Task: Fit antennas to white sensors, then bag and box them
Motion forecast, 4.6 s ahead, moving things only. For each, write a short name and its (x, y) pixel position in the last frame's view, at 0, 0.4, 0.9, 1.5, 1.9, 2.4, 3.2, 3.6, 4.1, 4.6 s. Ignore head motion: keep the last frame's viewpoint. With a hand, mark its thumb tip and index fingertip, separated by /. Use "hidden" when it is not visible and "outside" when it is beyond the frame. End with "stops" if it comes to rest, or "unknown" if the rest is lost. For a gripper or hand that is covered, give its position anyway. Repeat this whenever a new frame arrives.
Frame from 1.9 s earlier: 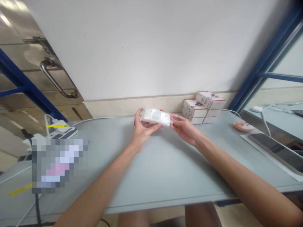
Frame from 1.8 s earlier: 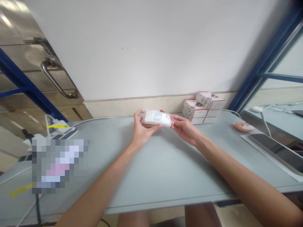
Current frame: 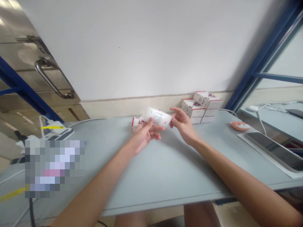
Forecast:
white sensor in clear bag: (157, 118) (154, 122) (158, 118) (171, 107) (167, 107) (167, 107) hidden hidden hidden hidden
red and white cardboard box: (140, 123) (140, 123) (145, 121) (152, 123) (154, 128) (155, 125) (163, 129) (165, 126) (155, 123) (154, 123)
left hand: (153, 117)/(159, 122) (149, 114)/(154, 126) (144, 113)/(152, 119) (144, 118)/(147, 120) (147, 121)/(151, 128) (145, 117)/(157, 121) (161, 130)/(159, 128) (162, 129)/(160, 125) (156, 128)/(145, 113) (153, 127)/(154, 115)
right hand: (170, 117)/(171, 110) (160, 127)/(158, 116) (161, 125)/(160, 110) (171, 114)/(173, 103) (170, 118)/(169, 106) (173, 114)/(173, 102) (181, 108)/(178, 121) (182, 108)/(176, 115) (178, 127)/(175, 123) (155, 107)/(155, 111)

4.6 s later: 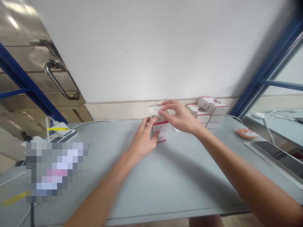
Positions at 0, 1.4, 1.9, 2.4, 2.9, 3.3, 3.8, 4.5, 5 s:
small white accessory packet: (177, 129) (177, 129) (177, 129) (179, 100) (162, 122) hidden hidden hidden hidden
right hand: (161, 112)/(161, 116) (165, 122)/(162, 114) (175, 115)/(174, 110) (179, 107)/(177, 102) (168, 121)/(164, 124) (171, 121)/(167, 123) (173, 123)/(171, 126) (168, 123)/(170, 109) (168, 121)/(167, 121)

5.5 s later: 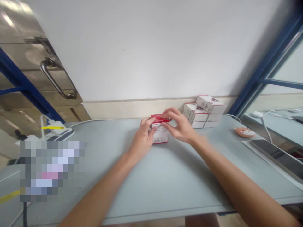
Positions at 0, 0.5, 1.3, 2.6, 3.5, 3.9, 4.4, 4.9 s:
red and white cardboard box: (160, 130) (158, 128) (151, 123) (140, 119) (139, 122) stops
red and white cardboard box: (195, 112) (195, 112) (195, 112) (193, 112) (159, 125) (159, 127) (167, 130) (161, 131)
left hand: (155, 128)/(157, 119) (158, 127)/(153, 117) (155, 133)/(156, 122) (144, 129)/(151, 126) (158, 124)/(147, 116) (162, 130)/(150, 112) (163, 136)/(158, 113) (161, 134)/(163, 125)
right hand: (163, 124)/(162, 120) (163, 122)/(160, 116) (159, 132)/(150, 126) (193, 117)/(191, 107) (168, 119)/(164, 117) (166, 123)/(164, 114) (176, 111)/(177, 122) (171, 117)/(167, 115)

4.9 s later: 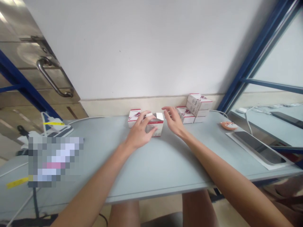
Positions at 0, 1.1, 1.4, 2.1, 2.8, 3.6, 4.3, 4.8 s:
red and white cardboard box: (155, 125) (157, 123) (154, 120) (150, 116) stops
white sensor with telescopic antenna: hidden (159, 118) (177, 105) (168, 116) (167, 131) (160, 133) (161, 132) (159, 130)
clear plastic bag: hidden (161, 117) (178, 103) (170, 112) (174, 111) (166, 119) stops
left hand: (155, 128)/(156, 119) (154, 127)/(155, 114) (151, 125)/(149, 110) (156, 123)/(156, 119) (167, 130)/(168, 129) (156, 129)/(165, 127) (156, 129)/(163, 124) (155, 128)/(165, 127)
right hand: (164, 112)/(161, 112) (164, 113)/(163, 115) (189, 96)/(187, 101) (174, 109)/(175, 110) (185, 95)/(185, 100) (174, 109)/(174, 105) (165, 116)/(173, 123) (167, 114)/(169, 119)

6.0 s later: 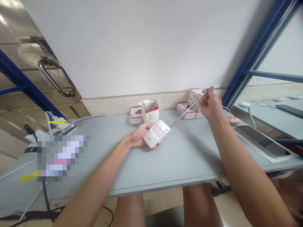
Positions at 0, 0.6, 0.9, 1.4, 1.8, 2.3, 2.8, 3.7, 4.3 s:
left hand: (154, 129)/(161, 137) (157, 122)/(164, 134) (157, 122)/(164, 135) (158, 121)/(164, 135) (158, 123)/(164, 136) (158, 123)/(164, 137) (158, 122)/(164, 136) (152, 120)/(161, 128) (153, 117)/(160, 125)
right hand: (211, 79)/(206, 91) (197, 86)/(198, 92) (193, 90)/(194, 93) (200, 88)/(202, 93) (198, 87)/(198, 91) (197, 89)/(200, 91) (192, 93)/(197, 95) (168, 116)/(166, 116) (169, 116)/(168, 111)

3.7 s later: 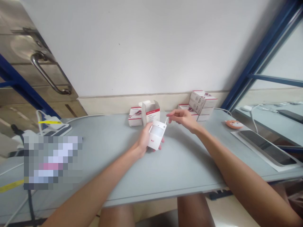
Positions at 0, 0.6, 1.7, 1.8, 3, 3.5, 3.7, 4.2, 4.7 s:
white sensor with telescopic antenna: (156, 135) (156, 132) (156, 129) (156, 130) (153, 128) (155, 128) (157, 127) (163, 124) (162, 125)
clear plastic bag: hidden hidden (163, 118) (164, 118) (157, 113) (155, 107) (161, 108) (164, 109) (162, 111)
left hand: (153, 123)/(162, 131) (154, 120)/(161, 127) (150, 118)/(160, 123) (151, 119)/(160, 124) (150, 117)/(151, 117) (153, 120)/(149, 120) (154, 120)/(152, 119) (160, 124)/(158, 120) (156, 121)/(153, 120)
right hand: (170, 119)/(167, 119) (171, 118)/(169, 113) (164, 119)/(162, 118) (165, 117)/(163, 119) (160, 118)/(158, 119) (160, 117)/(163, 114) (161, 119)/(159, 117) (165, 121)/(161, 119) (164, 122)/(161, 119)

